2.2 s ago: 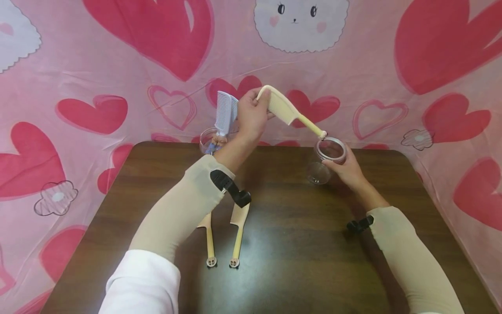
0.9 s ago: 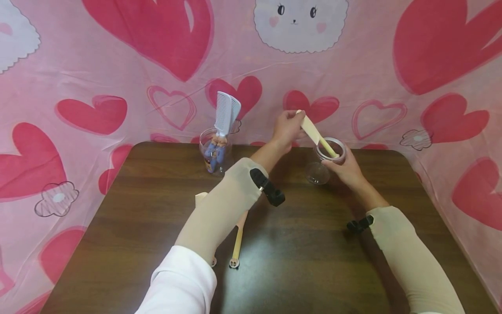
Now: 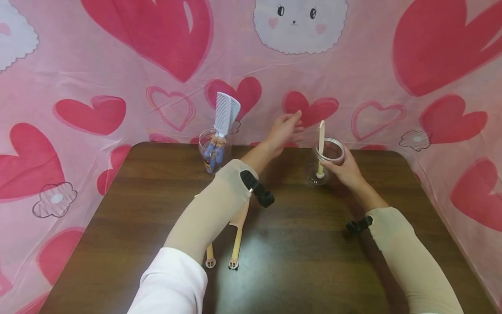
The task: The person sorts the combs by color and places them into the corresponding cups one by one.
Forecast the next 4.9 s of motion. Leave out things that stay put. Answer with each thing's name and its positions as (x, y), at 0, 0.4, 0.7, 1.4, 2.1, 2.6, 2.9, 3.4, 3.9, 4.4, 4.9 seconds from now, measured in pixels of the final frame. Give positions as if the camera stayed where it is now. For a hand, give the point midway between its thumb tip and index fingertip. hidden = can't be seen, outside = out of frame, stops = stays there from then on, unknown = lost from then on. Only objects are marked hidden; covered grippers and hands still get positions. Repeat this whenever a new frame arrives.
yellow comb: (209, 250) (209, 250) (209, 250) (209, 250) (209, 250) (214, 227) (215, 226) (215, 224) (227, 213) (245, 188) (259, 161)
left hand: (301, 114) (289, 128) (270, 152) (214, 181) (197, 204) (200, 203) (203, 202) (207, 199) (206, 180) (214, 158) (233, 135)

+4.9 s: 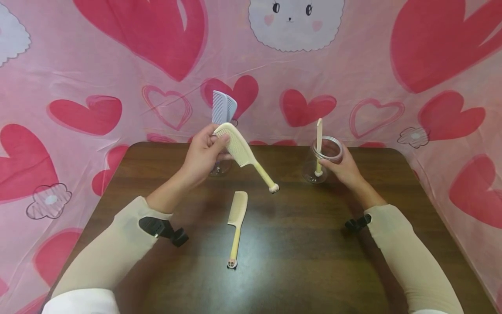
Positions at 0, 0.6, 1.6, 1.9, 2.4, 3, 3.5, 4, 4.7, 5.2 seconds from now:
yellow comb: (251, 160) (288, 138) (302, 123) (308, 125) (318, 132) (318, 143) stops
left hand: (230, 133) (267, 114) (282, 103) (289, 105) (304, 112) (309, 120) (316, 120) (305, 120) (265, 156) (240, 173)

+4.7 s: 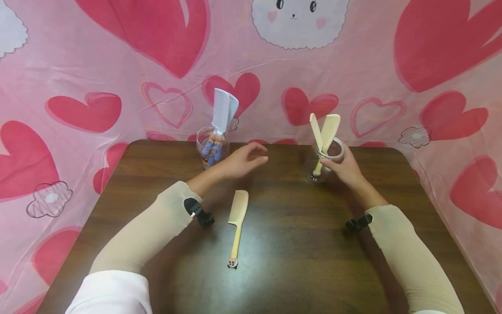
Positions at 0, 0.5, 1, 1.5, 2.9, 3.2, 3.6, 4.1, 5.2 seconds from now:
yellow comb: (238, 227) (238, 227) (238, 227) (239, 227) (240, 224) (240, 223) (241, 221) (261, 194) (308, 124)
left hand: (267, 155) (241, 172) (238, 181) (243, 194) (243, 198) (243, 197) (246, 193) (258, 160) (278, 99)

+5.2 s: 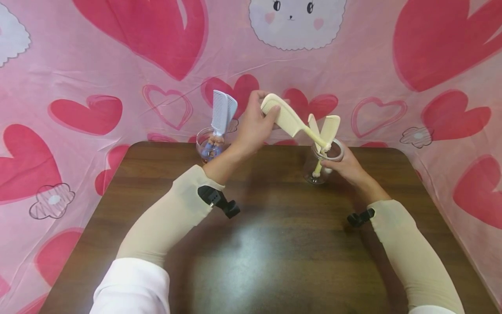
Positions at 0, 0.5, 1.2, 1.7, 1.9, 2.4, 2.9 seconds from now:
yellow comb: (300, 126) (309, 130) (313, 135) (317, 139) (319, 142) (319, 147) (320, 147)
left hand: (276, 100) (291, 108) (294, 112) (302, 115) (305, 117) (311, 124) (314, 125)

